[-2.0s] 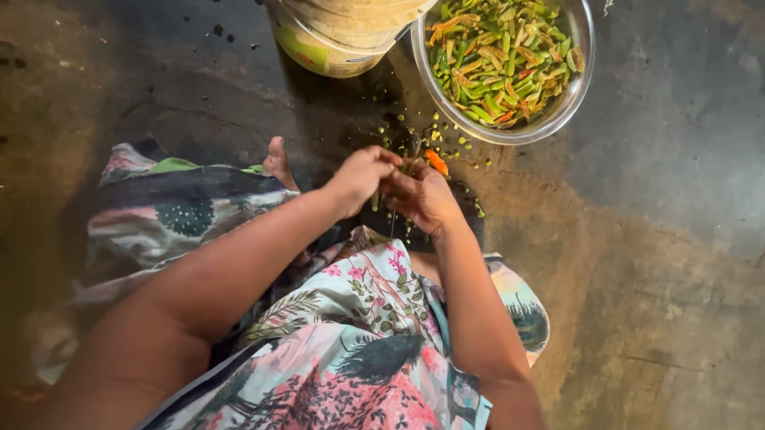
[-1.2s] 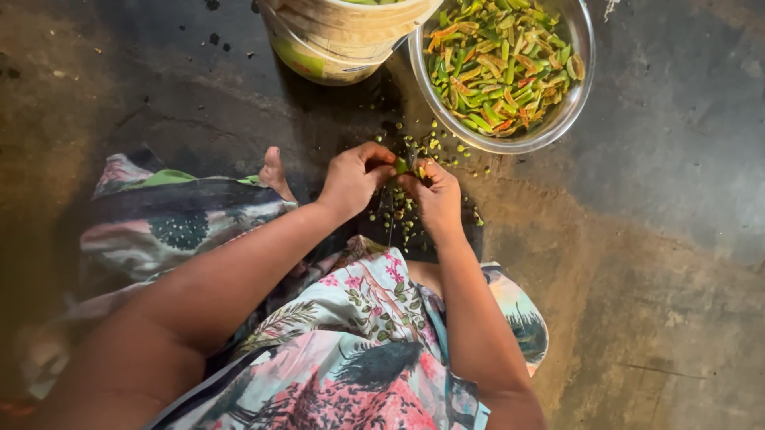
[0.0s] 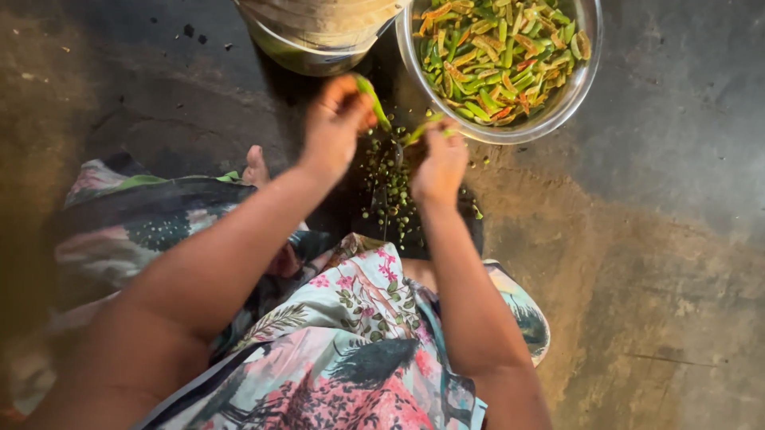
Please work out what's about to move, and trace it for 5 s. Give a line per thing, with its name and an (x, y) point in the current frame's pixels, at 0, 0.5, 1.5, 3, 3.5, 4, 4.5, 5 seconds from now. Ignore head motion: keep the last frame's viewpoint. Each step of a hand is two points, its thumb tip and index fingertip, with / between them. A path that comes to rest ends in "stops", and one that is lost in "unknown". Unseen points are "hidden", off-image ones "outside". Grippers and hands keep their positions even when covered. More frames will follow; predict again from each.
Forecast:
green ivy gourd: (372, 100) (389, 158) (379, 172) (487, 123) hidden hidden hidden hidden
left hand: (375, 98)/(372, 87) (378, 166)/(378, 153) (383, 148)/(382, 144) (354, 135)/(360, 130) (378, 118)/(372, 107) (386, 124)/(381, 108) (382, 117)/(379, 102) (376, 107)/(374, 95)
right hand: (431, 125)/(432, 126) (395, 169)/(399, 157) (387, 154)/(386, 154) (475, 139)/(489, 114) outside outside outside outside

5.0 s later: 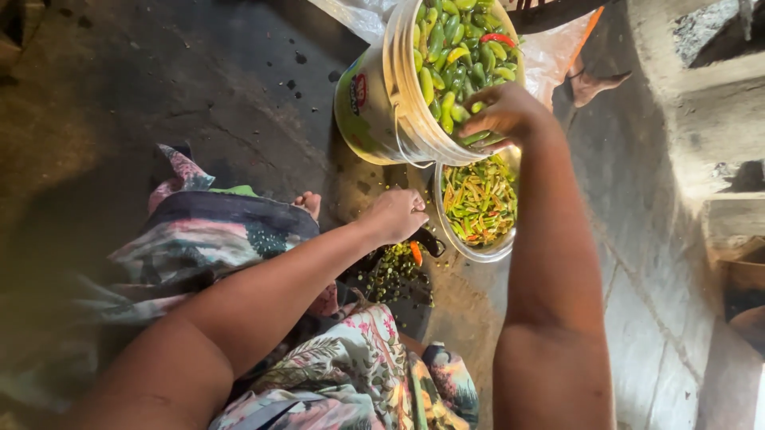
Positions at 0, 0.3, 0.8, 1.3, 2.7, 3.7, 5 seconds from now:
handful of green ivy gourds: (480, 129) (494, 111) (502, 111) (498, 88) (442, 269) (496, 192) (445, 185)
left hand: (426, 217)/(420, 206) (424, 217)/(419, 204) (423, 217)/(416, 205) (412, 164)/(417, 168) (305, 166)/(309, 156) (344, 213)/(340, 209) (443, 119)/(452, 116)
right hand: (462, 133)/(464, 109) (489, 120)/(492, 100) (497, 114)/(502, 95) (494, 100)/(500, 93) (444, 277)/(446, 269) (494, 200)/(494, 188) (449, 194)/(451, 189)

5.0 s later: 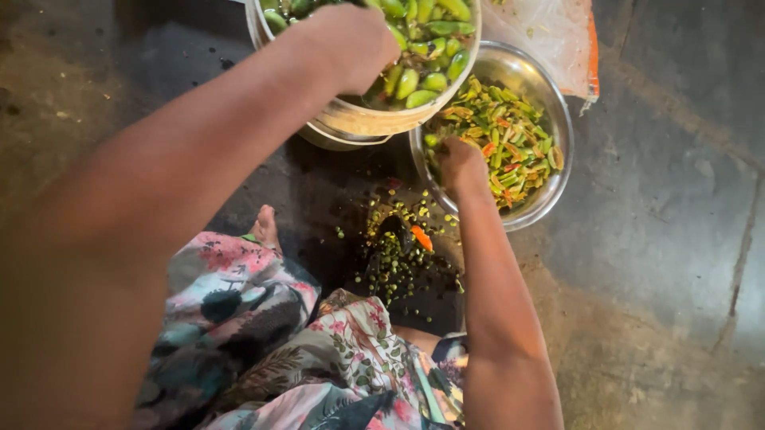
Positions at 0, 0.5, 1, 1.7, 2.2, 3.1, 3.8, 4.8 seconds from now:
handful of green ivy gourds: (433, 146) (457, 233) hidden hidden hidden hidden hidden hidden
green ivy gourd: hidden hidden hidden (386, 256) (386, 241) (373, 213) (377, 222) (386, 240)
left hand: (361, 74)/(376, 65) (364, 84)/(364, 90) (383, 247)/(388, 249) (372, 232)/(367, 226) (381, 248)/(382, 237) (376, 213)/(372, 211) (377, 221)/(378, 217) (375, 244)/(375, 229)
right hand: (439, 155)/(442, 148) (450, 246)/(446, 242) (373, 276)/(369, 272) (382, 263)/(384, 247) (394, 250)/(396, 242) (383, 234)/(394, 233) (388, 241)/(398, 249) (386, 252)/(388, 240)

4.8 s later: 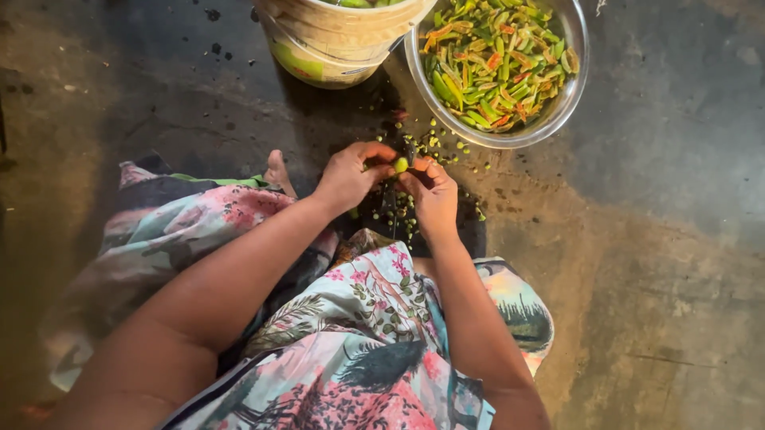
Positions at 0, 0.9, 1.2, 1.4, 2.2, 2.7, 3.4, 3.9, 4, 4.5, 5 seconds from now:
green ivy gourd: (400, 165) (399, 162) (393, 158) (398, 153) (399, 145) (368, 118) (404, 163) (403, 160) (401, 158) (400, 125) hidden
left hand: (390, 169)/(388, 155) (391, 163)/(391, 154) (392, 157)/(392, 153) (395, 157)/(396, 150) (396, 133)/(393, 128) (355, 104)/(368, 104) (394, 166)/(394, 156) (392, 160)/(393, 150) (391, 158)/(390, 150) (394, 128)/(394, 124) (392, 161)/(388, 176)
right hand: (402, 177)/(403, 164) (408, 168)/(403, 162) (401, 163)/(401, 159) (408, 164)/(406, 154) (420, 145)/(418, 137) (468, 141)/(464, 140) (410, 171)/(409, 163) (418, 169)/(414, 162) (412, 166)/(407, 159) (427, 151)/(431, 146) (405, 175)/(411, 166)

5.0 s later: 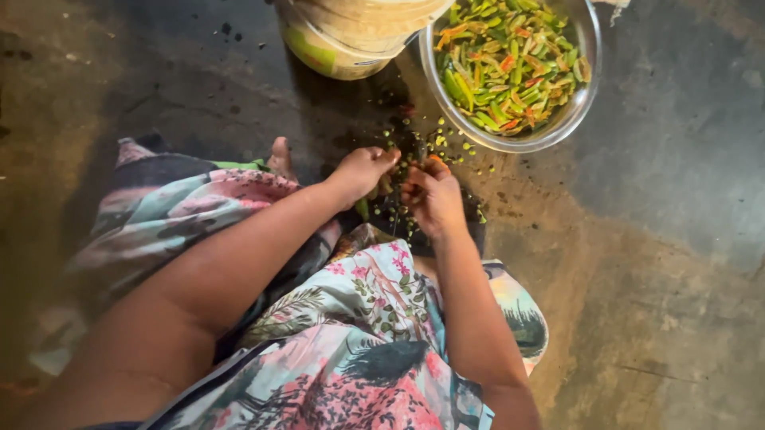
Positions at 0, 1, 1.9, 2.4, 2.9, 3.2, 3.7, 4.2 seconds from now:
left hand: (396, 157)/(391, 172) (395, 167)/(399, 156) (400, 150)/(398, 144) (404, 149)/(404, 136) (398, 154)/(401, 144) (398, 156)/(401, 147) (396, 151)/(395, 147) (399, 139)/(396, 134)
right hand: (410, 171)/(416, 163) (411, 174)/(415, 168) (415, 154)/(414, 146) (420, 157)/(420, 149) (412, 164)/(414, 164) (419, 163)/(415, 161) (404, 161)/(404, 160) (414, 154)/(411, 147)

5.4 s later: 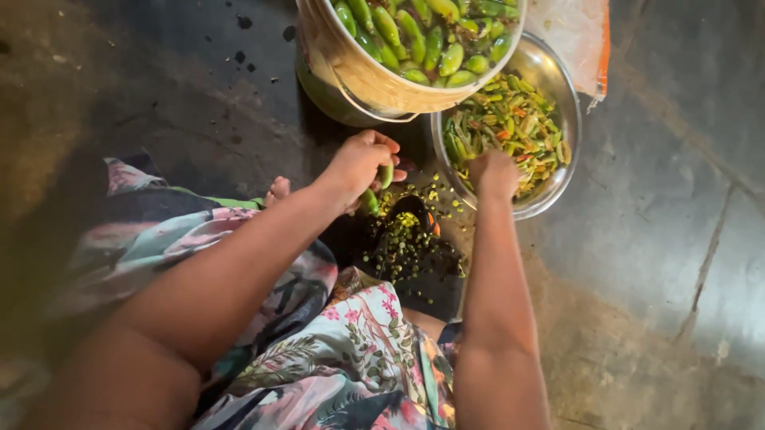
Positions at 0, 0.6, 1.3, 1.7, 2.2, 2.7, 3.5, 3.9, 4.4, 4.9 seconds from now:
green ivy gourd: (386, 174) (387, 181) (384, 160) (395, 242) (399, 220) (394, 211) (395, 197) (387, 193) (382, 194) (402, 220)
left hand: (388, 154)/(392, 149) (402, 157)/(402, 158) (402, 166)/(400, 165) (400, 222)/(398, 217) (390, 223)/(395, 211) (389, 213)/(383, 211) (400, 199)/(400, 191) (395, 194)/(389, 192) (392, 190)/(382, 179) (395, 230)/(395, 210)
right hand: (466, 164)/(478, 168) (475, 170)/(473, 165) (495, 153)/(500, 152) (415, 249)/(411, 238) (404, 227)/(409, 227) (404, 218)/(411, 210) (406, 213)/(410, 208) (401, 208)/(406, 213) (392, 225)/(410, 217) (404, 232)/(406, 222)

